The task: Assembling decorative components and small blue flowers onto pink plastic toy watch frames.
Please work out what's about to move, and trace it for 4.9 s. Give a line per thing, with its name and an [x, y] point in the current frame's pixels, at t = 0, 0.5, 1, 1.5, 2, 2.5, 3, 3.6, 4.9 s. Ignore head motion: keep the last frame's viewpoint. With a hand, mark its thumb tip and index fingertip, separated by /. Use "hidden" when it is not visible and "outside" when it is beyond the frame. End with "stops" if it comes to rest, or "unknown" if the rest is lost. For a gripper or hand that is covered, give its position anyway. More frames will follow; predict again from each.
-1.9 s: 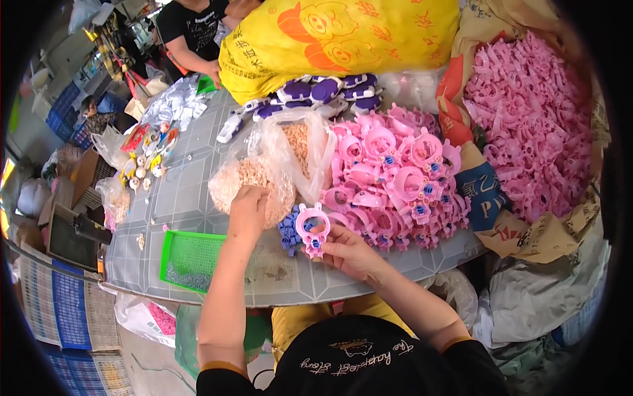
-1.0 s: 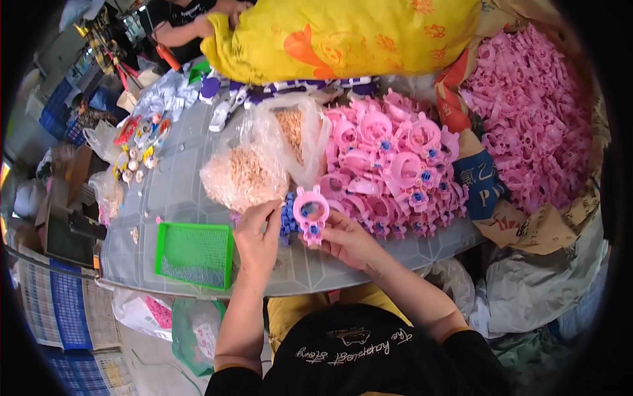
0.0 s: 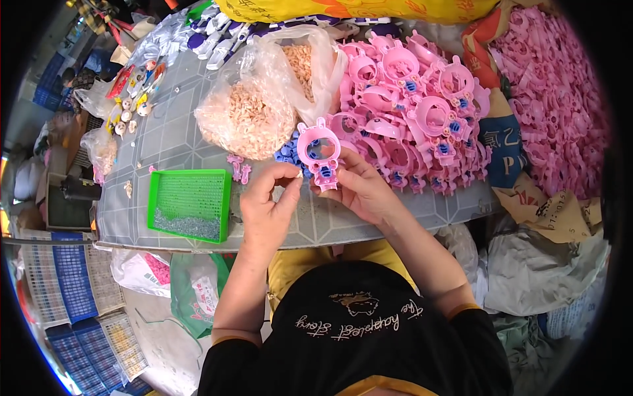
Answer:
pink toy watch frame: [319, 152] [316, 156] [317, 156] [318, 158] [316, 152] [297, 188] [304, 176] [309, 161] [320, 174]
small beige plastic piece: [300, 174] [312, 173] [315, 172] hidden hidden hidden hidden hidden hidden
small beige plastic piece: hidden hidden hidden hidden hidden hidden [308, 84] [282, 140] hidden
left hand: [297, 183]/[295, 172] [310, 178]/[307, 165] [310, 179]/[309, 167] [309, 179]/[309, 171] [309, 172]/[307, 157] [302, 89]/[304, 87] [302, 86]/[302, 79] [275, 147]/[276, 140] [315, 178]/[322, 167]
right hand: [338, 168]/[322, 149] [335, 172]/[322, 154] [334, 179]/[322, 155] [332, 184]/[325, 162] [332, 172]/[321, 155] [320, 191]/[304, 181] [327, 181]/[310, 173] [341, 160]/[318, 155] [344, 162]/[319, 165]

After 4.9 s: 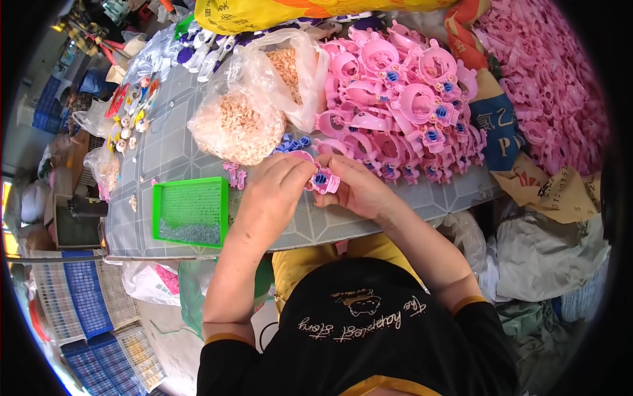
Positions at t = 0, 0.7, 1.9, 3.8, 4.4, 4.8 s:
pink toy watch frame: [312, 172] [313, 174] [309, 189] [326, 257] [332, 192] [340, 191]
left hand: [304, 177]/[310, 166] [304, 180]/[304, 168] [201, 178]/[196, 168] [317, 225]/[324, 216] [237, 173]/[234, 168] [246, 182]/[243, 174]
right hand: [333, 158]/[310, 164] [332, 160]/[310, 166] [311, 204]/[305, 186] [342, 249]/[338, 239] [338, 213]/[333, 182] [355, 199]/[346, 171]

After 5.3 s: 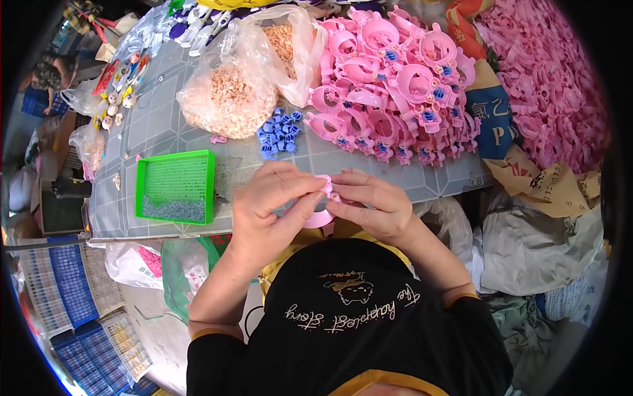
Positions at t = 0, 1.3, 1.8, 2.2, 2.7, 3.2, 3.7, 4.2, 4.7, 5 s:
pink toy watch frame: [319, 206] [448, 37] stops
pink toy watch frame: hidden hidden hidden hidden [573, 105] [329, 151] [289, 154] [297, 147] [298, 150] [302, 148]
small blue plastic piece: hidden hidden hidden hidden hidden hidden [292, 172] [311, 167] [303, 170] [305, 168]
left hand: [313, 197]/[320, 183] [305, 190]/[306, 184] [298, 175]/[297, 170] [308, 204]/[310, 199] [245, 165]/[245, 156] [269, 162]/[268, 157] [278, 186]/[286, 173] [285, 193]/[298, 172] [145, 153]/[142, 156] [162, 133]/[161, 132]
right hand: [342, 222]/[328, 202] [452, 53]/[460, 49] [495, 76]/[500, 72] [520, 99]/[524, 102] [554, 103]/[552, 96] [330, 168]/[320, 146] [307, 158]/[291, 148] [318, 156]/[307, 143] [306, 172]/[292, 141] [308, 171]/[293, 140]

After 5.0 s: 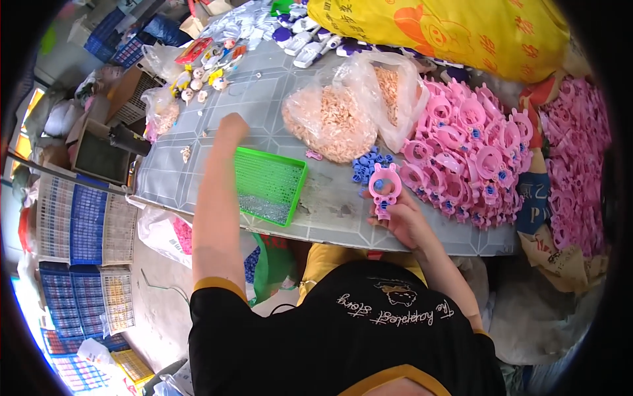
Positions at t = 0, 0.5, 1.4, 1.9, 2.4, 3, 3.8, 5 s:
small pink plastic clip: hidden hidden [338, 189] [342, 192] [355, 193] [346, 191] [352, 188] [352, 188]
left hand: [242, 129]/[240, 127] [312, 158]/[310, 152] [323, 185]/[330, 178] [333, 191]/[336, 186] [347, 193]/[348, 188] [332, 191]/[335, 187] [335, 167]/[339, 156] [336, 167]/[340, 160]
right hand: [386, 208]/[377, 178] [385, 208]/[378, 182] [402, 206]/[396, 186] [397, 207]/[391, 192] stops

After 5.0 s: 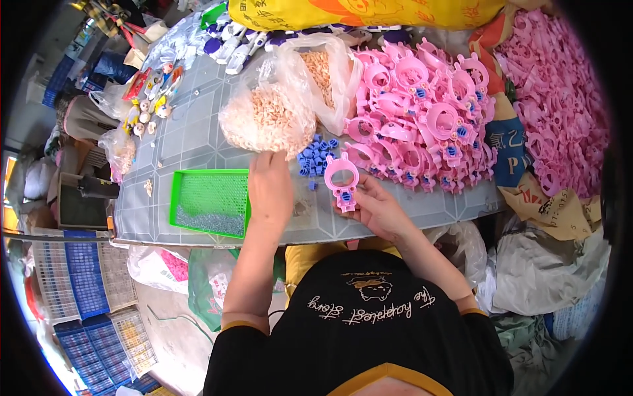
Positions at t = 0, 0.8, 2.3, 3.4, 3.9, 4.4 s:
pink toy watch frame: [342, 179] [345, 178] [345, 174] [342, 182] [373, 148] [372, 126]
small blue plastic piece: [346, 197] [349, 196] [346, 194] [353, 199] [380, 169] [377, 147]
left hand: [280, 165]/[283, 157] [290, 126]/[288, 120] [337, 193]/[339, 186] [314, 83]/[316, 78] [317, 92]/[319, 81] [344, 162]/[342, 151]
right hand: [353, 189]/[344, 177] [356, 191]/[346, 176] [351, 197]/[348, 176] [366, 191]/[347, 178] [393, 164]/[379, 143] [389, 139]/[374, 124]

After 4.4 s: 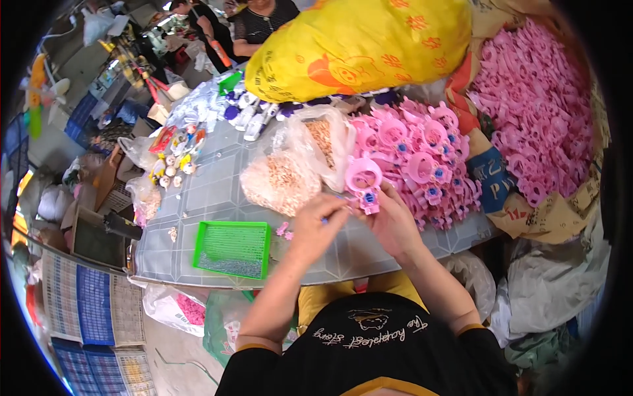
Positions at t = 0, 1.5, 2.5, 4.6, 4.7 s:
pink toy watch frame: [365, 181] [357, 213] [356, 224] [357, 264] [356, 264]
small blue plastic piece: [370, 198] [358, 218] hidden hidden hidden
small pink plastic clip: [290, 236] hidden [299, 234] [347, 242] [347, 242]
left hand: [345, 212]/[343, 204] [341, 214]/[355, 202] [299, 234]/[297, 233] [338, 243]/[341, 231] [340, 244]/[343, 233]
right hand: [378, 190]/[367, 180] [369, 196]/[348, 202] [354, 240]/[355, 225] [368, 265]/[364, 256] [367, 266]/[363, 257]

